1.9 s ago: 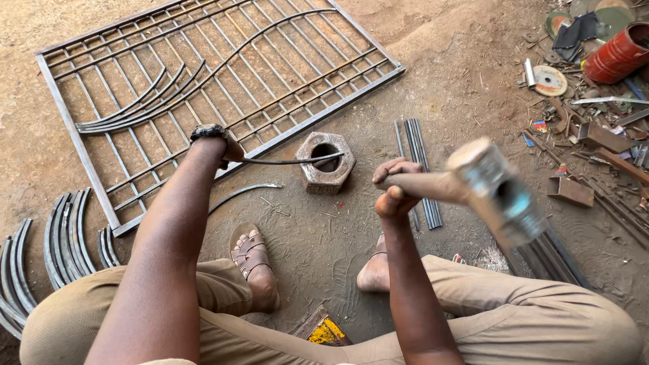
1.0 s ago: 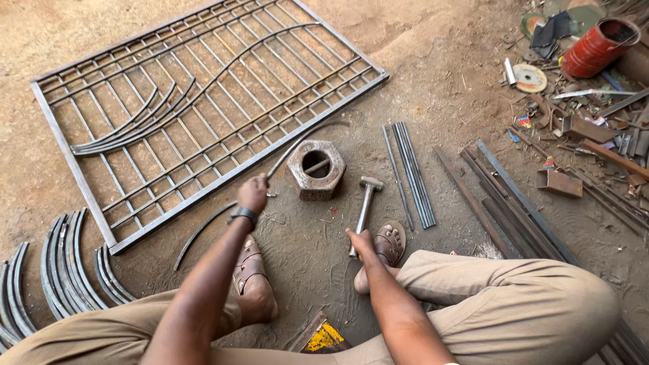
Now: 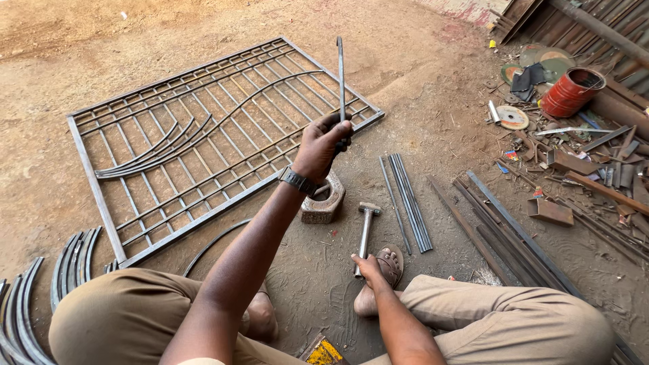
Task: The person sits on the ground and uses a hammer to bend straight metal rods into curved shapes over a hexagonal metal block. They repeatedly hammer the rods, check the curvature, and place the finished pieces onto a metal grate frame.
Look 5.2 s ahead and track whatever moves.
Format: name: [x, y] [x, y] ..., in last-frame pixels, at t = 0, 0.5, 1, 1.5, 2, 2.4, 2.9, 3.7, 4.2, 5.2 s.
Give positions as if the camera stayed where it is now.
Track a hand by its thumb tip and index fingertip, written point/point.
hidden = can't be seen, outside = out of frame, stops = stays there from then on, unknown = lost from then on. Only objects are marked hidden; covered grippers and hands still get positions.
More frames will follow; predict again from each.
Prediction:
metal-handled hammer: [366, 231] [364, 233] [366, 227] [365, 231] [362, 200] [359, 195] [345, 210] [346, 223] stops
curved steel rod: [342, 86] [332, 84] [347, 78] [332, 178] [327, 175] [327, 178] [326, 180] [331, 134] [328, 123] [325, 164]
left hand: [347, 126]/[351, 120] [337, 120]/[342, 113] [343, 143]/[344, 136] [305, 218]/[303, 225] [307, 218]/[303, 227] [307, 219]/[305, 229] [309, 224]/[308, 237] [327, 153]/[327, 171] [323, 147]/[325, 165] [324, 187]/[323, 206]
right hand: [349, 251]/[352, 255] [346, 252]/[349, 256] [360, 233]/[358, 240] [356, 238]/[357, 247] [351, 217]/[357, 220] [350, 220]/[352, 227] [342, 234]/[348, 243] [341, 239]/[351, 249] stops

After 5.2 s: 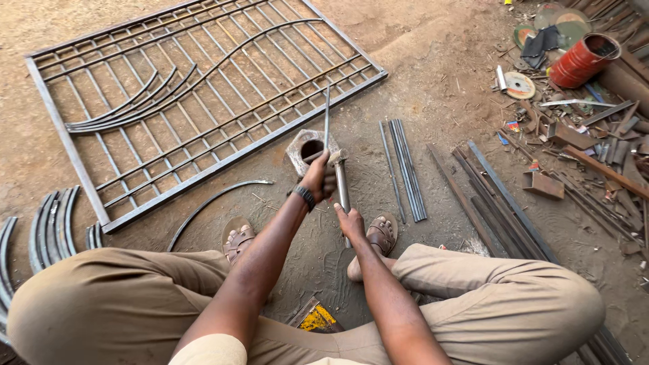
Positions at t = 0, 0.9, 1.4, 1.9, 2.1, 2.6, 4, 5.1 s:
metal-handled hammer: [342, 190] [335, 171] [348, 185] [340, 157] [342, 173] [356, 194] [339, 204] [366, 184]
curved steel rod: [327, 124] [313, 142] [298, 168] [291, 175] [292, 181] [234, 142] [208, 225] [284, 175]
left hand: [323, 149]/[322, 170] [299, 182]/[303, 201] [280, 207]/[278, 222] [272, 218]/[271, 232] [273, 219]/[271, 233] [188, 171]/[170, 188] [164, 263]/[157, 263] [244, 185]/[235, 197]
right hand: [336, 204]/[344, 216] [334, 196]/[340, 206] [346, 202]/[348, 216] [339, 179]/[346, 185] [341, 195]/[347, 206] [347, 210]/[358, 209] [269, 213]/[268, 207] [354, 200]/[358, 208]

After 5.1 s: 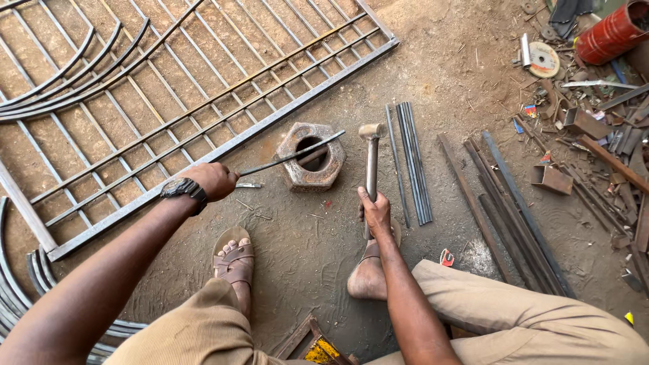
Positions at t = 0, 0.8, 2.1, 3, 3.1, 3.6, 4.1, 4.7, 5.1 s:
metal-handled hammer: [372, 170] [349, 176] [342, 193] stops
curved steel rod: [284, 159] [276, 162] [178, 212] [176, 213] [174, 214] [171, 217] [173, 218] [174, 218] [177, 196]
left hand: [237, 172]/[224, 182] [241, 173]/[226, 181] [139, 252]/[131, 254] [140, 250]/[129, 254] [140, 250]/[129, 253] [167, 221]/[161, 214] [190, 203]/[192, 199] [171, 222]/[165, 223] [164, 208]/[161, 212]
right hand: [360, 190]/[362, 198] [342, 201]/[345, 209] [251, 191]/[248, 184] [246, 195]/[246, 186] [243, 195]/[243, 184] [243, 192]/[238, 187] [243, 192]/[240, 187] [243, 194]/[240, 189] [263, 182]/[262, 167]

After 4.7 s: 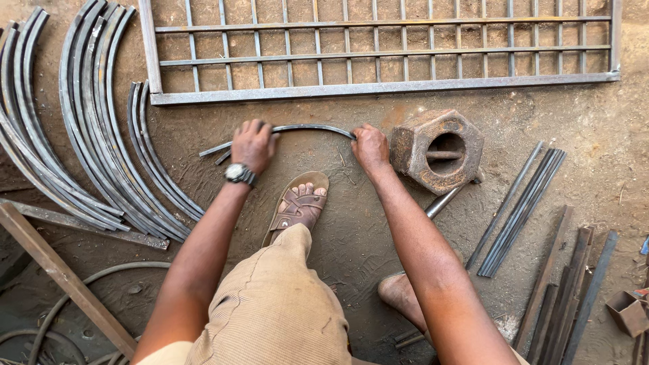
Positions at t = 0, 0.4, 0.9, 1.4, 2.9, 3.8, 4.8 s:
metal-handled hammer: [441, 202] [441, 202] [448, 200] [483, 219] [449, 211] stops
curved steel rod: [279, 128] [312, 127] [431, 155] [437, 151] [292, 136] [290, 126] [291, 133]
left hand: [276, 133]/[270, 130] [295, 134]/[287, 134] [420, 148]/[399, 149] [425, 145]/[401, 147] [275, 151]/[273, 146] [269, 135]/[267, 130] [282, 132]/[283, 131]
right hand: [353, 142]/[353, 135] [401, 164]/[414, 151] [430, 211]/[440, 212] [473, 227]/[463, 226] [392, 183]/[413, 170] [365, 147]/[367, 137] [369, 151]/[371, 142]

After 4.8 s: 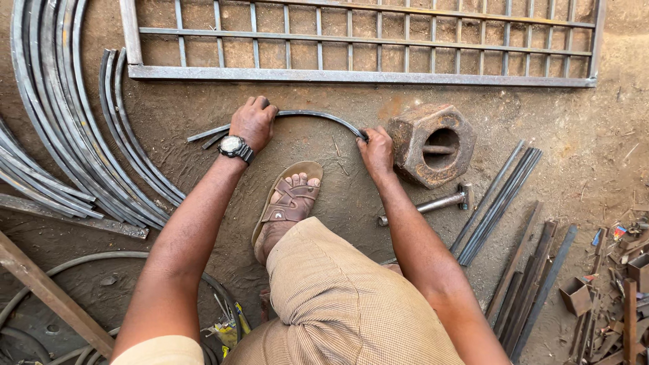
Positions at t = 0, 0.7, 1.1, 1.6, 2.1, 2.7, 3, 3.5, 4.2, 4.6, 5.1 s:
metal-handled hammer: [432, 206] [432, 206] [432, 206] [432, 206] [432, 206] [432, 206] [433, 204] [431, 203] [443, 213] [458, 228] [516, 261]
curved steel rod: [279, 114] [281, 113] [281, 112] [274, 115] [272, 115] [282, 111] [285, 111] [282, 105] [313, 105] [448, 153] [459, 151]
left hand: [271, 113]/[272, 112] [270, 115]/[270, 112] [270, 115]/[271, 110] [282, 115]/[285, 110] [282, 114]/[285, 112] [266, 114]/[267, 109] [275, 116]/[268, 112] [260, 113]/[254, 108] [252, 127]/[237, 126] [406, 147]/[387, 153] [417, 145]/[398, 153]
right hand: [358, 140]/[362, 131] [359, 138]/[361, 131] [359, 138]/[362, 130] [337, 130]/[336, 119] [338, 128]/[337, 120] [450, 164]/[463, 157] [430, 205]/[442, 211] [422, 202]/[431, 207] [446, 206]/[438, 203] [447, 229]/[443, 229] [494, 249]/[486, 242]

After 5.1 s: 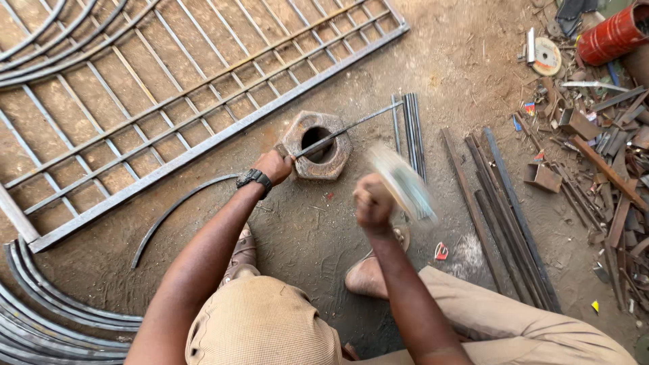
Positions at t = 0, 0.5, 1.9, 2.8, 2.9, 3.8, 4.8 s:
metal-handled hammer: [390, 188] [363, 194] [324, 196] [324, 196] [324, 196] [346, 194] [337, 161]
curved steel rod: [324, 139] [288, 144] [165, 210] [164, 210] [158, 211] [152, 201] [264, 155]
left hand: [292, 158]/[282, 175] [260, 176]/[250, 184] [154, 218]/[151, 215] [156, 217]/[151, 214] [157, 217]/[151, 214] [154, 203]/[149, 206] [259, 151]/[256, 160]
right hand: [363, 192]/[361, 190] [352, 199]/[354, 206] [247, 182]/[243, 174] [247, 186]/[244, 172] [251, 192]/[248, 172] [340, 205]/[344, 202] [331, 173]/[337, 169]

